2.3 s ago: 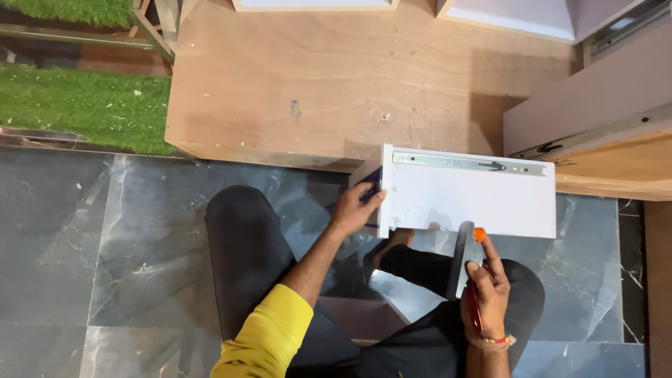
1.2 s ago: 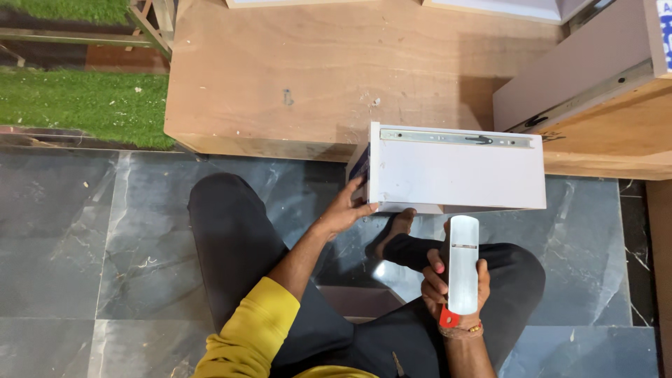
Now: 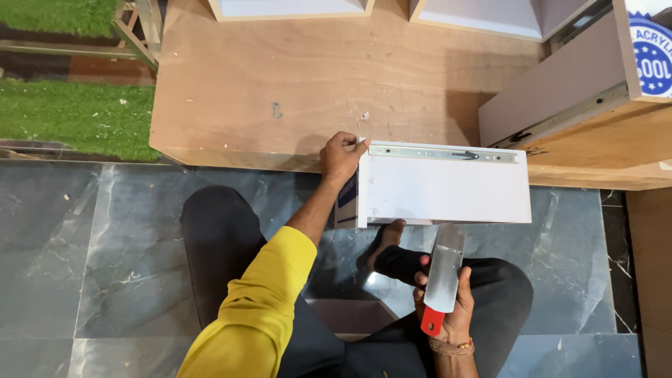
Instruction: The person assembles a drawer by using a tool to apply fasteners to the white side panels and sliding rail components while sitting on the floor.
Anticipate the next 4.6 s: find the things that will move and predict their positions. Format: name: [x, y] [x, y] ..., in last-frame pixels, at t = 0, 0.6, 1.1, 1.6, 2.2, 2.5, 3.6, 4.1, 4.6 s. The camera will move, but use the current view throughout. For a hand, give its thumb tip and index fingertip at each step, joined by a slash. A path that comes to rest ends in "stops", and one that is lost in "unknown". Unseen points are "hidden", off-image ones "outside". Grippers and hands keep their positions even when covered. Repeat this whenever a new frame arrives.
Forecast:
small metal hand plane with red handle and orange knob: [442, 276] [437, 268] [432, 261] [377, 215] [361, 206] [364, 191] [367, 142] [364, 162] [367, 202]
left hand: [366, 141]/[354, 141] [368, 153]/[359, 143] [373, 210]/[357, 184] [361, 212]/[363, 183] [369, 219]/[362, 192] [368, 215]/[360, 188] [377, 236]/[360, 186] [377, 231]/[357, 188] [369, 223]/[362, 189]
right hand: [470, 269]/[436, 253] [457, 259]/[430, 249] [448, 253]/[436, 228] [368, 221]/[385, 181] [352, 212]/[363, 179] [352, 198]/[366, 166] [360, 155]/[372, 120] [355, 177]/[365, 143] [356, 205]/[367, 169]

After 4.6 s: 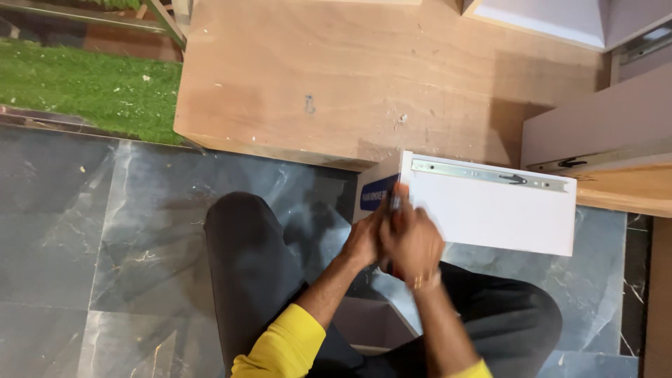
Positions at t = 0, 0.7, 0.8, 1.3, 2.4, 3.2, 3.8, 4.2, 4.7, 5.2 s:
small metal hand plane with red handle and orange knob: [398, 213] [401, 141] [400, 145] [402, 154] [481, 248] [505, 257] [504, 255] [504, 257] [505, 261] [516, 264]
left hand: [392, 229]/[388, 192] [391, 241]/[382, 190] [390, 244]/[380, 193] [396, 243]/[386, 192] [404, 191]/[386, 160] [393, 140]/[387, 142] [393, 209]/[373, 177] [391, 229]/[371, 188] [390, 199]/[378, 188] [391, 195]/[379, 185]
right hand: [385, 214]/[402, 178] [390, 162]/[407, 129] [389, 157]/[406, 125] [392, 166]/[410, 130] [476, 245]/[496, 215] [511, 253]/[523, 225] [514, 255]/[524, 225] [515, 258]/[525, 227] [517, 262]/[526, 231] [534, 267]/[532, 233]

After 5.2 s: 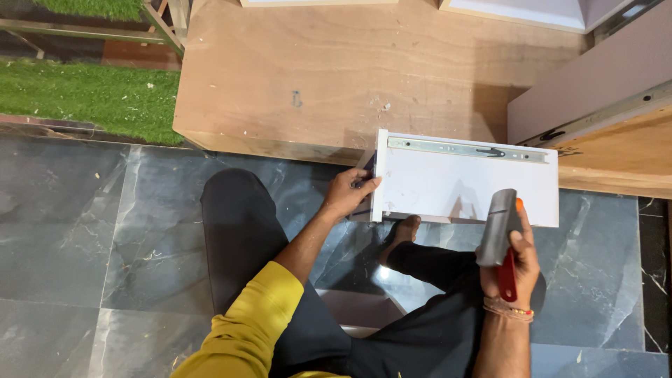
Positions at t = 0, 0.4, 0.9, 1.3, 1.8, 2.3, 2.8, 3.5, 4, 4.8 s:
small metal hand plane with red handle and orange knob: [500, 237] [521, 246] [387, 212] [378, 230] [384, 178] [380, 205] [381, 229] [378, 228] [383, 171] [437, 168]
left hand: [378, 181]/[369, 175] [379, 180]/[368, 175] [373, 187]/[370, 159] [377, 212]/[386, 192] [377, 158]/[389, 142] [372, 185]/[384, 171] [375, 203]/[385, 189] [374, 199]/[384, 186] [375, 149]/[387, 136] [392, 150]/[371, 122]
right hand: [515, 237]/[515, 206] [547, 251]/[516, 220] [378, 219]/[391, 183] [370, 235]/[383, 196] [371, 182]/[385, 146] [370, 205]/[383, 173] [367, 224]/[383, 187] [365, 223]/[383, 190] [370, 169]/[387, 137] [431, 169]/[451, 139]

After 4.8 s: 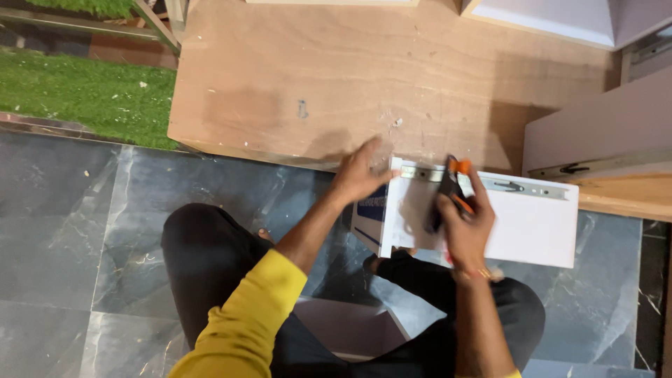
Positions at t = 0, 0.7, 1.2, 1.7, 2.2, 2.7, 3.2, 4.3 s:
small metal hand plane with red handle and orange knob: [448, 200] [556, 291] [564, 304] [571, 310] [567, 308] [564, 303] [565, 302] [573, 326]
left hand: [400, 171]/[380, 137] [385, 229]/[369, 198] [389, 224]/[373, 208] [384, 242]/[366, 209] [388, 196]/[364, 170] [390, 153]/[386, 144] [390, 203]/[368, 165] [385, 245]/[362, 204]
right hand: [442, 201]/[466, 169] [581, 300]/[553, 286] [588, 316]/[557, 301] [596, 322]/[564, 307] [592, 321]/[562, 304] [589, 315]/[558, 299] [589, 313]/[558, 298] [586, 334]/[560, 332]

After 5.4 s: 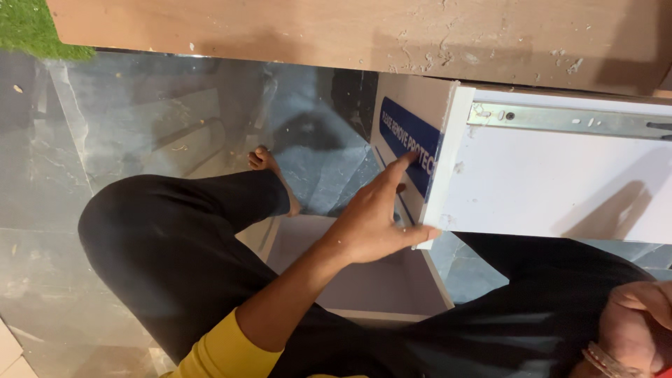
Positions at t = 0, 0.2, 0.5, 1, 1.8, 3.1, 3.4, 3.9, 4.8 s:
small metal hand plane with red handle and orange knob: outside [664, 373] [666, 371] outside outside outside outside outside outside
left hand: [438, 236]/[407, 151] [447, 208]/[417, 127] [461, 158]/[443, 87] [461, 120]/[419, 61] [441, 194]/[446, 134] [447, 84]/[426, 28] [445, 191]/[414, 139] [417, 172]/[409, 163] [436, 37]/[419, 39]

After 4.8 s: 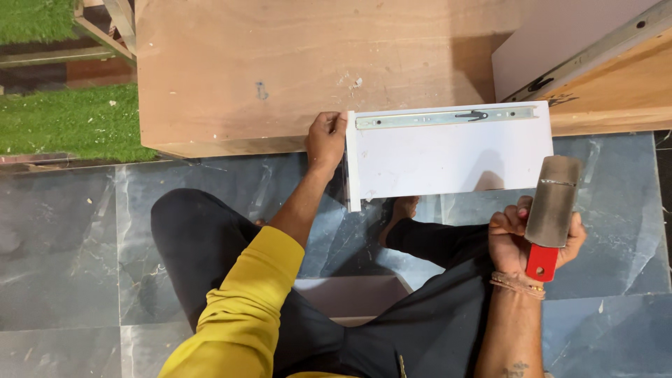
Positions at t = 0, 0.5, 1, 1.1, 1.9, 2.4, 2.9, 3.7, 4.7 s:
small metal hand plane with red handle and orange knob: [551, 213] [546, 209] [546, 209] [547, 209] [547, 211] [544, 208] [541, 206] [377, 229] [362, 164]
left hand: [346, 116]/[340, 120] [357, 123]/[347, 121] [364, 188]/[350, 169] [365, 200]/[348, 178] [360, 161]/[355, 163] [359, 131]/[356, 136] [368, 161]/[359, 148] [360, 184]/[357, 169] [354, 145]/[352, 115]
right hand: [577, 221]/[539, 214] [573, 216]/[536, 208] [572, 216]/[536, 211] [574, 216]/[536, 212] [574, 215]/[538, 211] [571, 214]/[536, 208] [568, 211]/[533, 203] [367, 234]/[380, 188] [353, 170]/[356, 124]

